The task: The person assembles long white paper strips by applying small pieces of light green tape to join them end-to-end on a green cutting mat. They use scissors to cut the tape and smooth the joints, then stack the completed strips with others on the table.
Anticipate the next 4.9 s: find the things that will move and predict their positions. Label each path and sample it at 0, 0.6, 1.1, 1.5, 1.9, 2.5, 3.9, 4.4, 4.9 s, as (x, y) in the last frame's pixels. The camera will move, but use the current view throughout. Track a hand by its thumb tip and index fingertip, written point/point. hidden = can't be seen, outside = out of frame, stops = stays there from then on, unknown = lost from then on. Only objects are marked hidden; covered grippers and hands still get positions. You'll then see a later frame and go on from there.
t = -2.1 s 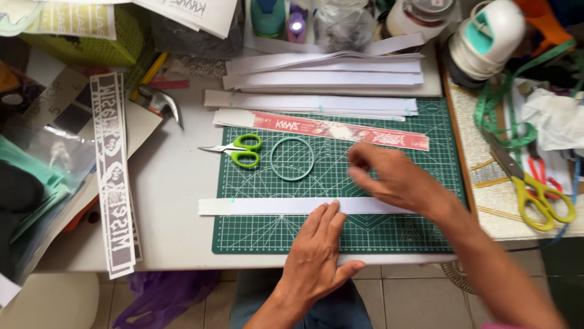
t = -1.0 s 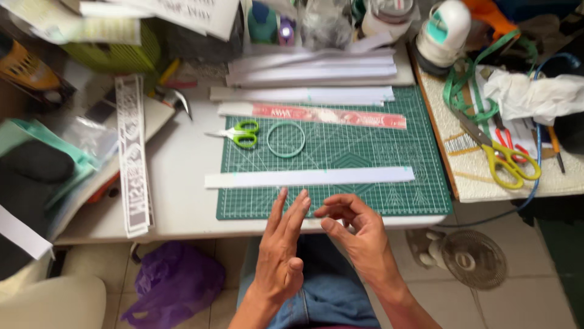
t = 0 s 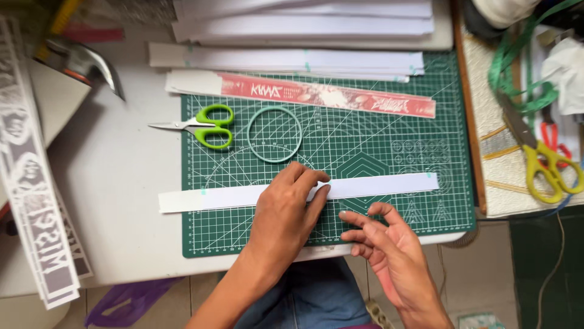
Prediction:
left hand: (325, 189)/(325, 179) (325, 199)/(323, 194) (333, 200)/(321, 198) (334, 200)/(321, 198) (336, 200)/(321, 198) (335, 199)/(320, 196) (331, 197)/(324, 194) stops
right hand: (370, 226)/(368, 213) (371, 227)/(368, 221) (372, 225)/(370, 221) (373, 225)/(369, 220) (374, 225)/(370, 218) (391, 230)/(373, 222) (352, 225)/(343, 208) (351, 224)/(343, 207) (379, 225)/(365, 202)

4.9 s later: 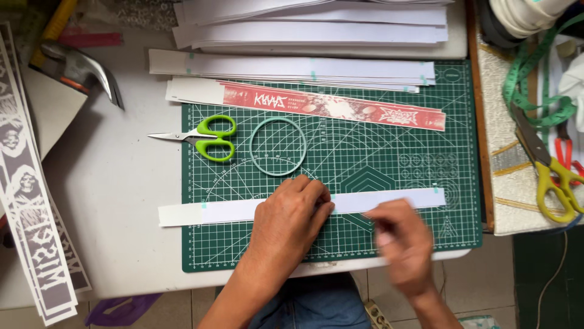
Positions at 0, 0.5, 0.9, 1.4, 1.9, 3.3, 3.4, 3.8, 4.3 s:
light green tape roll: (277, 146) (277, 146) (277, 146) (277, 146) (277, 146) (304, 223) (302, 257) outside outside
left hand: (332, 205)/(323, 201) (323, 225)/(319, 216) (244, 255)/(229, 243) (221, 261)/(206, 222) (208, 252)/(208, 236) (314, 244)/(309, 241) (315, 272)/(313, 271) outside (319, 324)/outside
right hand: (380, 235)/(367, 211) (410, 232)/(408, 222) (403, 227)/(407, 218) (413, 237)/(411, 230) (413, 236)/(412, 229) (416, 204)/(412, 199) (419, 203)/(414, 198) outside/(361, 292) (357, 312)/(359, 293)

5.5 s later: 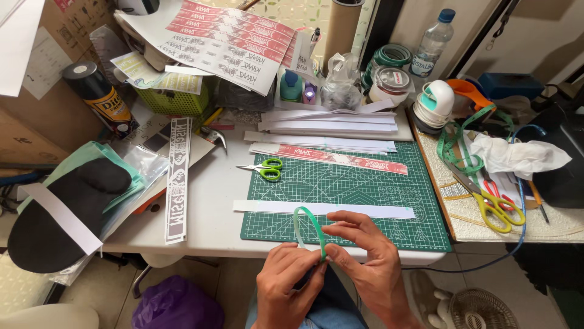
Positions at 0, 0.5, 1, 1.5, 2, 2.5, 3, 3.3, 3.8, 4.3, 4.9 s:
light green tape roll: (310, 232) (308, 243) (323, 268) (322, 288) (311, 315) (273, 294) (258, 295) (271, 306) (281, 315) (280, 318) (277, 319)
small green-handled scissors: (263, 169) (263, 169) (263, 169) (263, 169) (263, 169) (260, 169) (315, 220) (335, 265) (330, 268) (329, 273) (325, 272)
left hand: (323, 264)/(322, 251) (324, 271)/(324, 256) (332, 288)/(318, 236) (333, 305)/(319, 238) outside/(314, 270) (279, 304)/(269, 257) (259, 299)/(257, 239) (276, 317)/(275, 249) (287, 328)/(285, 253) outside/(285, 257) outside/(284, 259)
right hand: (324, 250)/(324, 230) (327, 249)/(329, 240) (326, 244)/(331, 237) (322, 245)/(324, 237) (314, 271)/(308, 267) (265, 168)/(252, 157) (315, 229)/(297, 216) (352, 295)/(323, 267) (347, 300)/(317, 268) (348, 307)/(318, 276) (340, 301)/(314, 276)

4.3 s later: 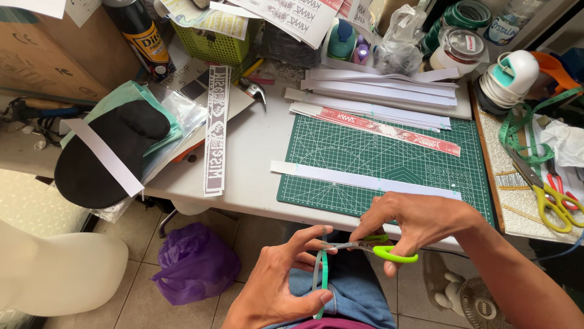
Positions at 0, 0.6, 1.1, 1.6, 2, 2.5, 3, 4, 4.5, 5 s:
light green tape roll: (320, 283) (318, 285) (310, 267) (295, 227) (293, 204) (359, 141) (377, 153) stops
small green-handled scissors: (371, 247) (367, 245) (384, 217) (319, 139) stops
left hand: (327, 296)/(327, 224) (325, 298)/(325, 226) (316, 283)/(309, 210) (306, 236)/(272, 180) (305, 210)/(257, 167) (309, 225)/(269, 183) (337, 233)/(316, 190) (375, 250)/(380, 224) (399, 250)/(407, 218) (435, 240)/(457, 225)
right hand: (391, 283)/(355, 247) (381, 276)/(352, 247) (378, 227)/(356, 212) (324, 141)/(328, 141) (316, 232)/(304, 219) (376, 150)/(367, 148) (386, 182)/(380, 170) (396, 250)/(406, 245) (408, 242)/(421, 238) (465, 288)/(483, 282)

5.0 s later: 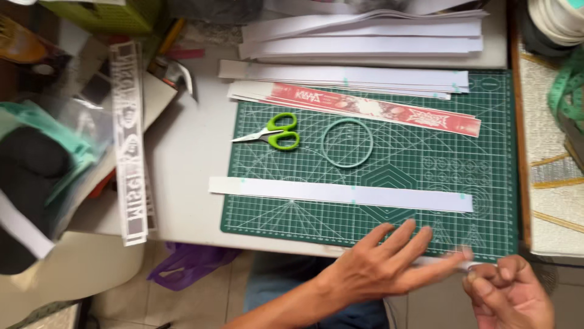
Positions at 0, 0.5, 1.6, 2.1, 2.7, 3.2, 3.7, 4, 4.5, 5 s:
left hand: (430, 258)/(460, 247) (431, 217)/(455, 201) (459, 211)/(448, 211) (463, 212)/(453, 211) (463, 206)/(454, 207) (459, 207)/(452, 209) (458, 207)/(451, 209) (459, 208)/(452, 209) (455, 208)/(452, 206) (454, 204)/(451, 203)
right hand: (474, 283)/(498, 277) (501, 263)/(508, 260) (492, 253)/(495, 252) (499, 256)/(499, 255) (479, 244)/(473, 220) (477, 248)/(469, 223) (476, 245)/(467, 224) (474, 243)/(467, 222) (482, 242)/(473, 217) (471, 243)/(460, 219)

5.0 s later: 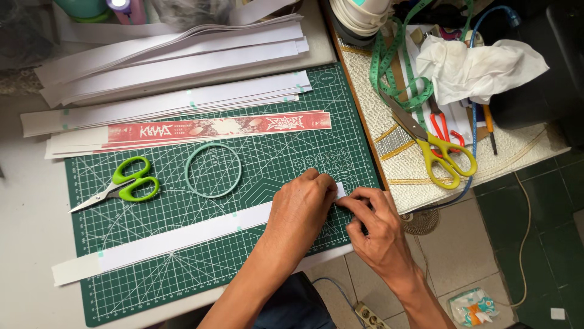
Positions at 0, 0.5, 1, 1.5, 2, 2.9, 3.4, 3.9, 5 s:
light green tape roll: (213, 170) (213, 170) (213, 170) (213, 159) (199, 181) (144, 272) (140, 290) outside outside
left hand: (332, 190)/(330, 189) (331, 192)/(330, 189) (307, 238)/(305, 223) (244, 173)/(237, 166) (200, 206)/(203, 195) (114, 305)/(131, 293) (104, 328)/(140, 289) outside outside
right hand: (356, 217)/(342, 199) (361, 214)/(349, 193) (364, 201)/(362, 180) (371, 198)/(374, 174) (370, 196)/(374, 172) (232, 271)/(206, 260) (176, 305)/(169, 294) outside outside

